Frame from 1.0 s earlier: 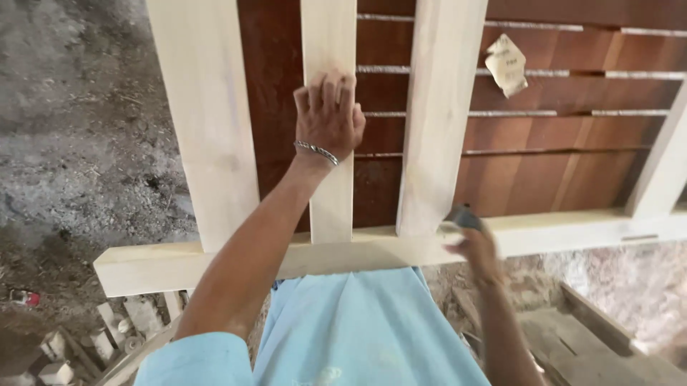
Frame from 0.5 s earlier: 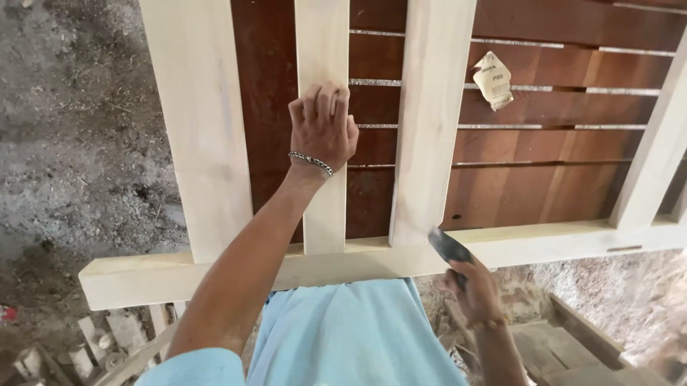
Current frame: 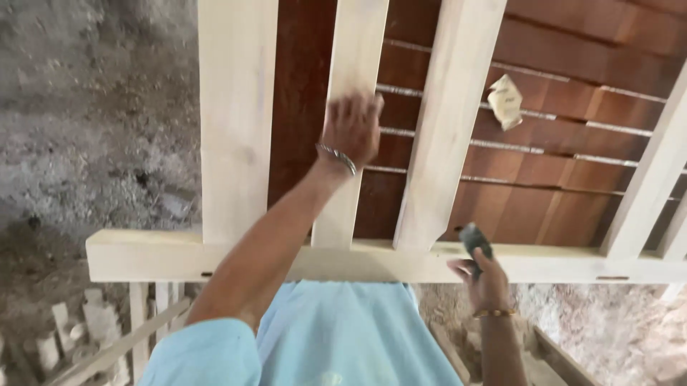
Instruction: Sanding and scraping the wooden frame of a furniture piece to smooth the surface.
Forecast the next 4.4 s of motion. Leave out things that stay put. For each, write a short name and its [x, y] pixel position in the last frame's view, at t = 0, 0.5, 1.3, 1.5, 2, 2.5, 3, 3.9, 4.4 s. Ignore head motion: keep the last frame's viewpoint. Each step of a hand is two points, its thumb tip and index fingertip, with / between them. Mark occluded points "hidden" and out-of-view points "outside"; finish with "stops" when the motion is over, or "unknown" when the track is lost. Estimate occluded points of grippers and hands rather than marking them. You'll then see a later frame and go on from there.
dark metal scraper blade: [476, 242] [501, 278] [439, 242] [419, 243] [375, 246] [368, 240] [362, 251] [299, 229] [288, 242]
left hand: [379, 121]/[382, 98] [418, 254]/[420, 251] [391, 183]/[408, 181] [348, 186]/[351, 167] [342, 190]/[343, 172] [342, 199]/[347, 180] [334, 190]/[335, 175] [196, 229]/[188, 224] [184, 229]/[172, 218]
right hand: [480, 248]/[474, 239] [500, 280]/[507, 266] [444, 245]/[443, 220] [394, 259]/[372, 224] [390, 249]/[378, 231] [367, 246]/[367, 233] [366, 260]/[360, 237] [301, 242]/[298, 224] [284, 259]/[284, 239]

